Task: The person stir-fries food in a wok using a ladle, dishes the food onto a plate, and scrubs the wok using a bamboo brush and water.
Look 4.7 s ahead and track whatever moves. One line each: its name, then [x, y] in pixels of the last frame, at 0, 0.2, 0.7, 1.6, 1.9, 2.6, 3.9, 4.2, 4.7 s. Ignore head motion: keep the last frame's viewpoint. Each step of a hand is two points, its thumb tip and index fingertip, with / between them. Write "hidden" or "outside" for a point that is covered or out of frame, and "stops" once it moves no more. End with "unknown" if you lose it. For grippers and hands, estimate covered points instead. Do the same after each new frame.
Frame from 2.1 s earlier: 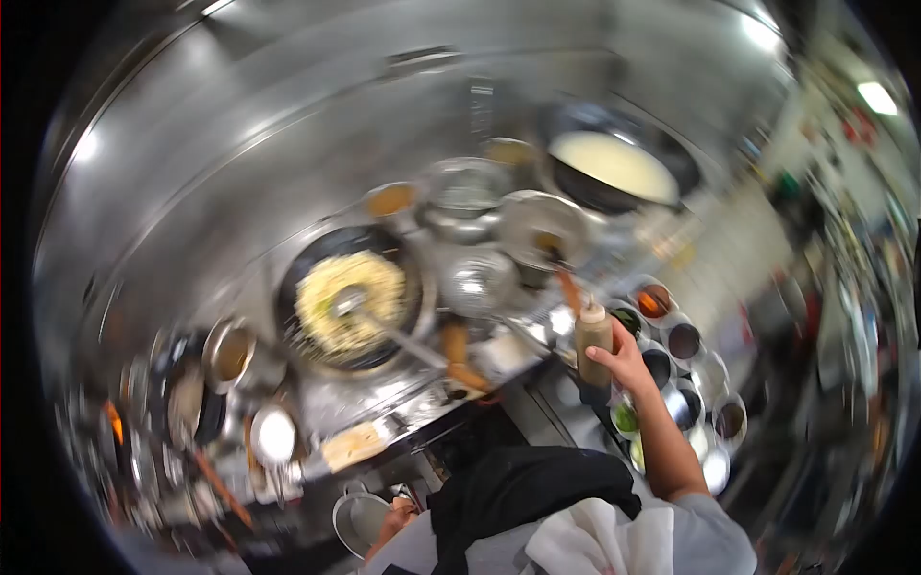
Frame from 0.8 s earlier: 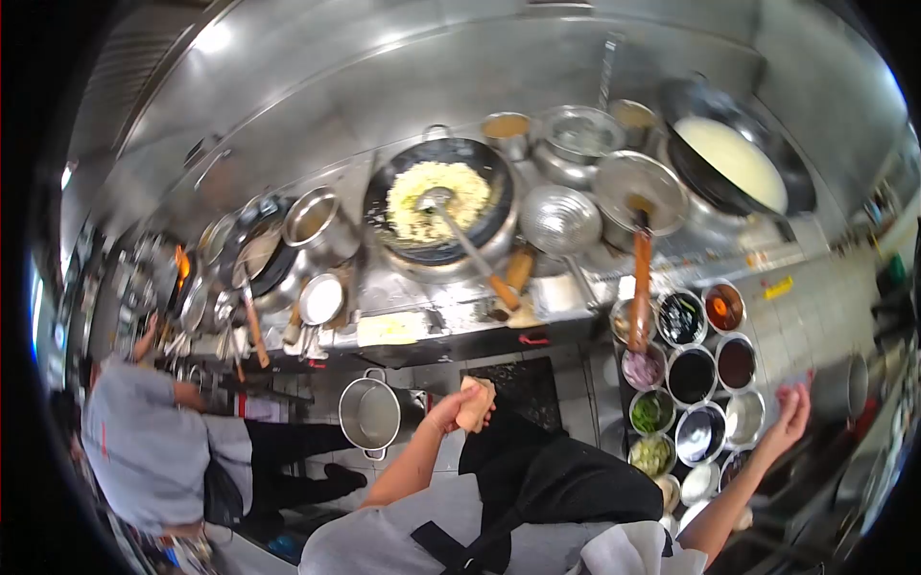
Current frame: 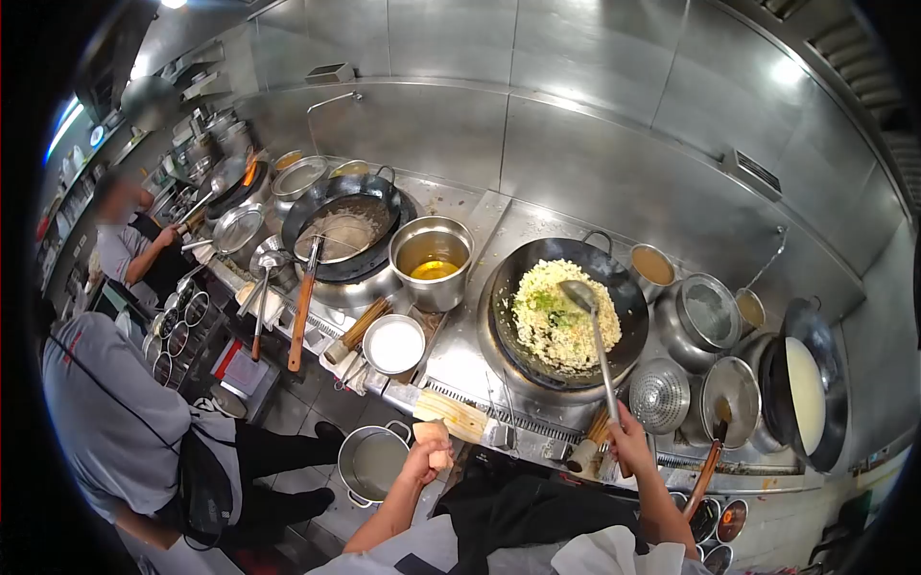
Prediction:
black two-handled wok: [568, 312] [569, 308] [578, 309] [574, 333] [576, 329] [575, 318] [569, 312] [579, 316] [584, 317]
long steel ladle with wooden grip: [604, 368] [616, 334] [618, 394] [615, 389] [607, 414] [595, 394] [634, 334] [603, 330] [622, 395]
folded peach cloth: [433, 441] [439, 423] [497, 417] [540, 424] [530, 407] [530, 389] [450, 449] [486, 446] [546, 385]
left hand: [444, 441]/[447, 437] [448, 424]/[452, 417] [503, 408]/[510, 405] [544, 410]/[546, 415] [537, 398]/[538, 406] [540, 376]/[539, 385] [461, 442]/[462, 437] [495, 436]/[495, 433] [556, 367]/[556, 375]
right hand: [611, 418]/[616, 397] [612, 371]/[617, 356] [655, 441]/[657, 415] [645, 450]/[648, 421] [648, 491]/[650, 460] [612, 475]/[625, 443] [634, 389]/[644, 357] [610, 363]/[615, 339] [641, 464]/[650, 434]

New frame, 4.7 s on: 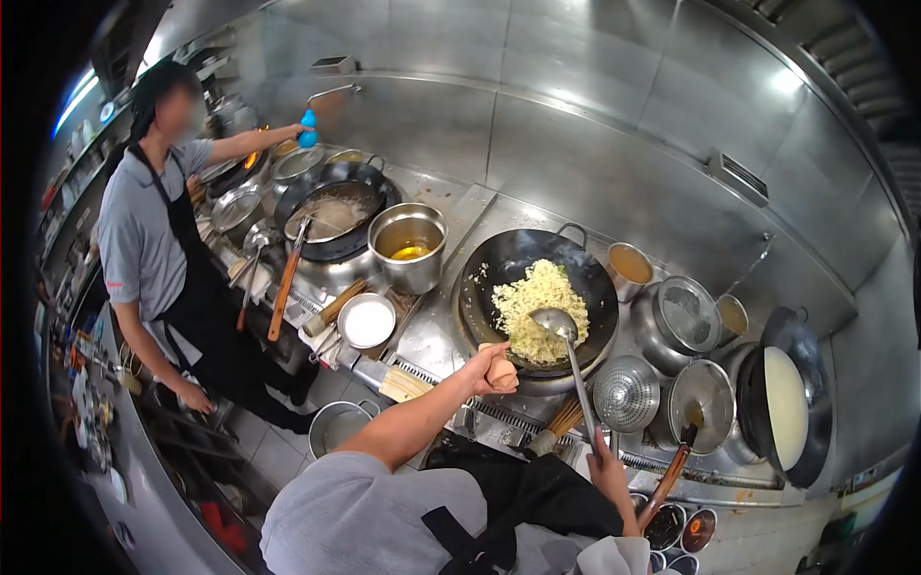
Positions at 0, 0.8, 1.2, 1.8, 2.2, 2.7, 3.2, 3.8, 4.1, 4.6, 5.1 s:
black two-handled wok: [540, 302] [532, 325] [542, 311] [531, 316] [535, 308] [535, 296] [523, 301] [542, 300] [539, 318] [538, 329] [542, 323]
long steel ladle with wooden grip: [578, 385] [547, 384] [560, 400] [559, 425] [569, 395] [573, 356] [585, 330] [568, 389] [577, 402] [572, 383] [567, 388]
folded peach cloth: [498, 367] [467, 414] [490, 375] [480, 379] [479, 379] [445, 416] [396, 417] [501, 366] [495, 402] [476, 424] [495, 394]
left hand: [509, 349]/[509, 358] [480, 397]/[479, 401] [495, 365]/[495, 371] [491, 363]/[494, 369] [492, 368]/[491, 372] [451, 392]/[461, 398] [407, 407]/[406, 405] [516, 349]/[511, 359] [506, 381]/[499, 391] [488, 402]/[483, 413] [499, 383]/[496, 391]
right hand: [590, 455]/[600, 425] [559, 455]/[568, 426] [580, 458]/[585, 428] [588, 492]/[590, 463] [577, 468]/[589, 436] [572, 406]/[585, 381] [585, 375]/[594, 354] [589, 444]/[596, 414] [595, 478]/[609, 447] [580, 451]/[588, 420] [578, 442]/[584, 414]

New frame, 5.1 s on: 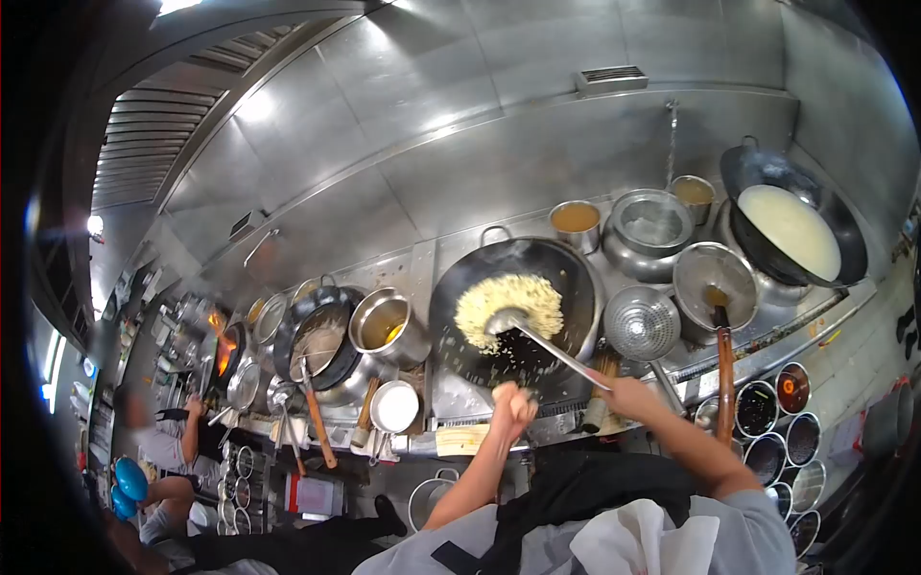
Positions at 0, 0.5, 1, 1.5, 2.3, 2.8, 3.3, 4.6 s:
black two-handled wok: [512, 319] [507, 321] [504, 312] [504, 304] [495, 305] [504, 313] [510, 333] [505, 328]
long steel ladle with wooden grip: [563, 356] [579, 394] [581, 373] [564, 317] [516, 327] [570, 354] [559, 347] [548, 352]
folded peach cloth: [514, 398] [498, 404] [499, 390] [490, 467] [485, 398] [513, 388] [520, 442] [508, 425]
left hand: [511, 388]/[513, 396] [501, 382]/[494, 398] [502, 377]/[500, 384] [490, 452]/[505, 445] [489, 382]/[490, 391] [511, 378]/[513, 379] [524, 419]/[523, 420] [513, 406]/[512, 407]
right hand: [603, 393]/[593, 367] [640, 437]/[626, 406] [638, 419]/[624, 387] [585, 352]/[585, 325] [566, 356]/[554, 330] [627, 410]/[620, 379] [607, 388]/[596, 363] [589, 396]/[579, 372]

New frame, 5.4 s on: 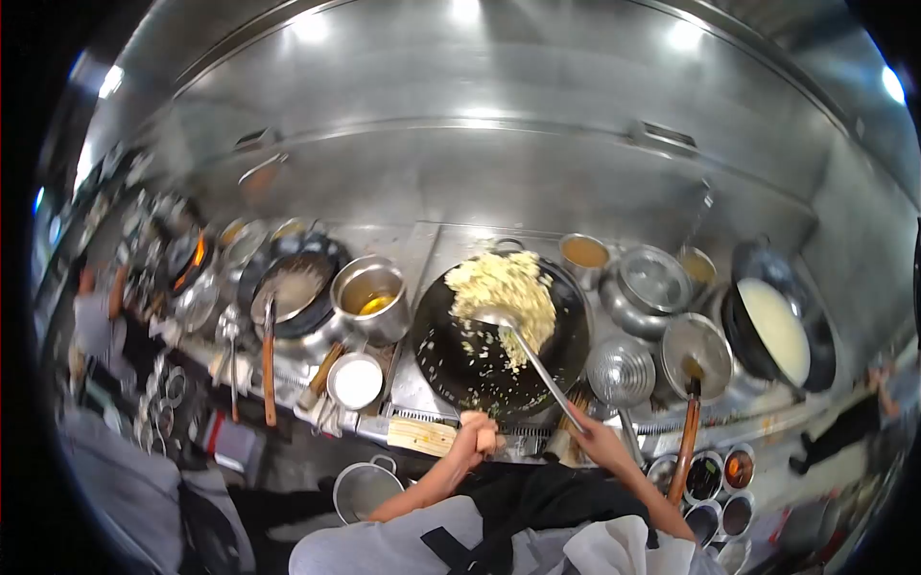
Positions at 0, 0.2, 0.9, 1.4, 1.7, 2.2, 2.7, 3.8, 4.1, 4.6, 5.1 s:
black two-handled wok: [501, 333] [496, 315] [493, 319] [499, 325] [508, 318] [515, 326] [512, 336] [492, 341] [489, 323] [489, 326] [512, 321]
long steel ladle with wooden grip: [543, 372] [577, 400] [545, 341] [521, 359] [576, 380] [566, 389] [578, 428] [519, 383] [528, 417] [515, 391] [568, 404]
folded peach cloth: [479, 428] [485, 382] [440, 463] [485, 388] [496, 384] [497, 405] [480, 424] [456, 433] [459, 393] [460, 392] [455, 406]
left hand: [489, 409]/[489, 410] [491, 372]/[493, 376] [445, 450]/[444, 450] [494, 372]/[486, 385] [500, 372]/[502, 377] [500, 392]/[503, 395] [488, 397]/[490, 402] [466, 413]/[467, 416] [469, 382]/[468, 384] [466, 380]/[467, 385] [468, 401]/[463, 392]
right hand: [576, 431]/[575, 401] [623, 452]/[615, 425] [566, 377]/[566, 354] [562, 397]/[554, 370] [610, 429]/[606, 401] [601, 434]/[595, 408] [624, 480]/[617, 452] [548, 449]/[552, 418] [566, 475]/[565, 442] [537, 460]/[544, 430] [592, 421]/[577, 425]

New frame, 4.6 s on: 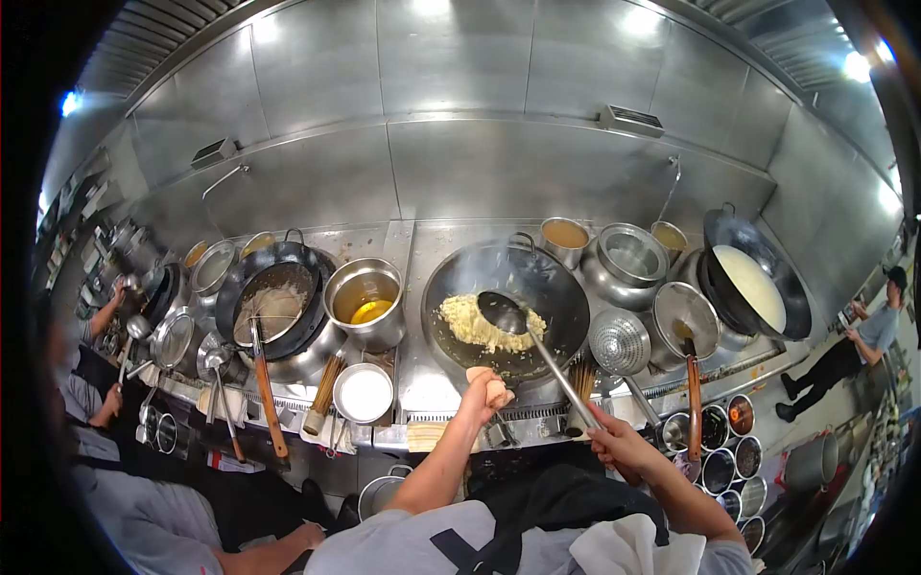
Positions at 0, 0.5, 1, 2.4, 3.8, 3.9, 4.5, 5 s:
black two-handled wok: [507, 313] [532, 305] [540, 320] [761, 518] hidden hidden hidden hidden
long steel ladle with wooden grip: [555, 371] [609, 373] [612, 398] outside hidden outside hidden hidden
folded peach cloth: [488, 384] [490, 398] [524, 423] [671, 521] outside outside outside outside
left hand: [492, 371]/[494, 375] [503, 391]/[494, 382] [528, 401]/[528, 405] [678, 526]/[674, 529] outside outside outside outside
right hand: [592, 430]/[589, 402] [634, 384]/[620, 390] [636, 417]/[621, 419] outside outside outside unknown

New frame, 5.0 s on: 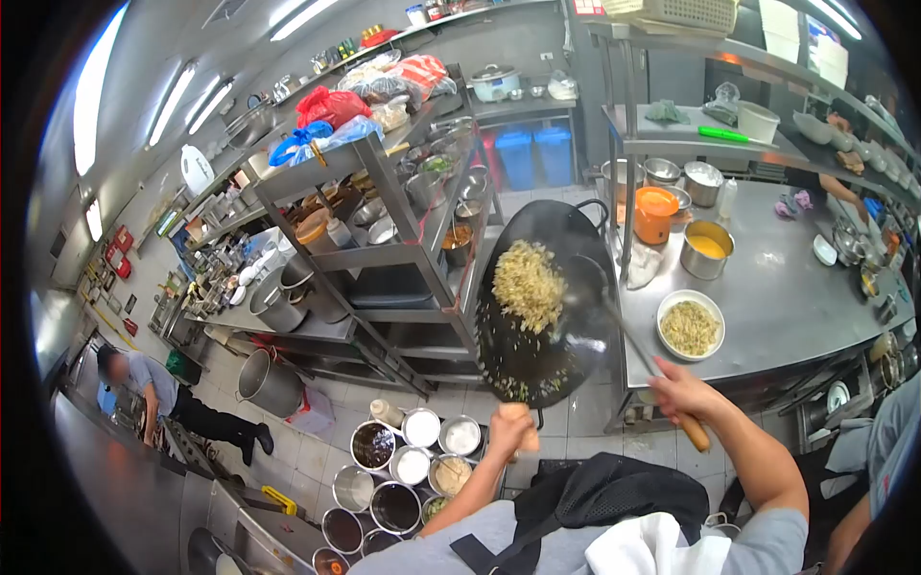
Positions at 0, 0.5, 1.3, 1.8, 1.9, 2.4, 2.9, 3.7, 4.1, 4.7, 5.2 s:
black two-handled wok: [544, 305] [561, 362] [561, 348] [556, 334] [549, 333] [547, 333] [546, 350] [540, 352] [545, 356] [543, 342] [509, 352]
long steel ladle with wooden grip: [633, 342] [668, 391] [721, 363] [638, 405] [638, 389] [668, 340] [593, 365] [715, 373] [758, 341] [628, 395] [651, 357]
folded peach cloth: [520, 425] [527, 442] [525, 433] [538, 427] [535, 422] [532, 416] [518, 434] [512, 438] [514, 444] [505, 430] [502, 447]
round white plate: [691, 325] [691, 325] [691, 325] [691, 325] [691, 325] [691, 325] [691, 325] [691, 325] [740, 307] [786, 251] [786, 251]
left hand: [527, 410]/[523, 404] [535, 427]/[534, 425] [532, 424]/[535, 420] [541, 409]/[539, 411] [541, 398]/[539, 403] [536, 404]/[538, 404] [524, 423]/[524, 424] [518, 426]/[520, 425] [520, 432]/[528, 436] [511, 418]/[518, 417] [502, 434]/[507, 432]
right hand: [654, 379]/[653, 358] [691, 404]/[687, 413] [718, 414]/[733, 382] [674, 460]/[678, 429] [673, 453]/[676, 423] [685, 414]/[691, 380] [634, 387]/[622, 383] [704, 413]/[721, 388] [752, 370]/[764, 349] [649, 451]/[656, 435] [658, 406]/[656, 397]

